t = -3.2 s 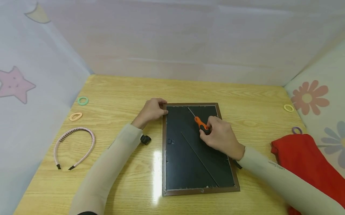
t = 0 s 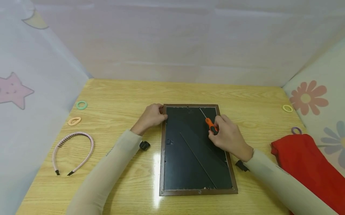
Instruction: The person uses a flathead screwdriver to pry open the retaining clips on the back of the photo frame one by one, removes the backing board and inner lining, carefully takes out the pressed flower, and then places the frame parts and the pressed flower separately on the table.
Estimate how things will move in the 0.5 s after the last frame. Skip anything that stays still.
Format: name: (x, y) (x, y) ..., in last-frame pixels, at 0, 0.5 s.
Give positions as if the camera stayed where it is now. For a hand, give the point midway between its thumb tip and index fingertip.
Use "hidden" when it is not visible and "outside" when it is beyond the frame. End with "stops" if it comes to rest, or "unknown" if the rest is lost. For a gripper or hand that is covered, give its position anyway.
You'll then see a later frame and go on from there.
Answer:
orange and black screwdriver: (209, 122) (214, 101)
right hand: (209, 131) (208, 100)

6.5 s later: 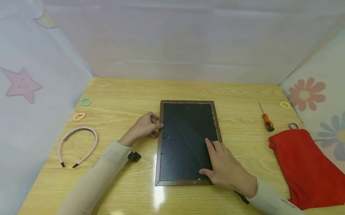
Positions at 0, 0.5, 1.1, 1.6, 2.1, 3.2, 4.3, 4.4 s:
black backing board with stand: (190, 140) (191, 141) (191, 141) (191, 141) (191, 141) (191, 140) (193, 131) (194, 129)
right hand: (198, 155) (200, 154) (201, 152) (202, 152) (202, 153) (200, 150) (204, 145) (205, 144)

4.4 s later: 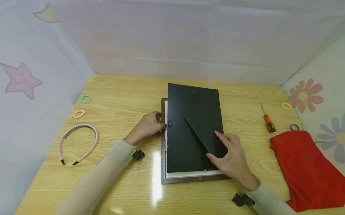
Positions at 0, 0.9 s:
black backing board with stand: (196, 129) (214, 101)
right hand: (207, 144) (236, 134)

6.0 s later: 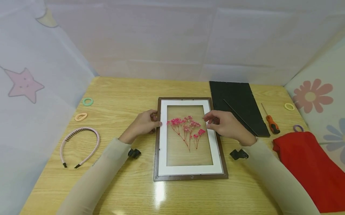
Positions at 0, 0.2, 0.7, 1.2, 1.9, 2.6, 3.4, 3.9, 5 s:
small pink pressed flower sprig: (198, 136) (198, 136) (198, 138) (205, 126) (235, 134) (231, 145) (229, 147) stops
right hand: (201, 123) (197, 130) (196, 132) (208, 121) (238, 129) (232, 140) (203, 114) (191, 119) (193, 117)

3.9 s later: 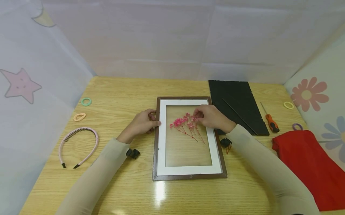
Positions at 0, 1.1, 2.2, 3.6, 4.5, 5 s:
long pale pink pressed flower sprig: (193, 124) (193, 125) (204, 110) (244, 148) (243, 153) (243, 153)
right hand: (190, 119) (192, 116) (207, 103) (248, 142) (204, 112) (181, 119)

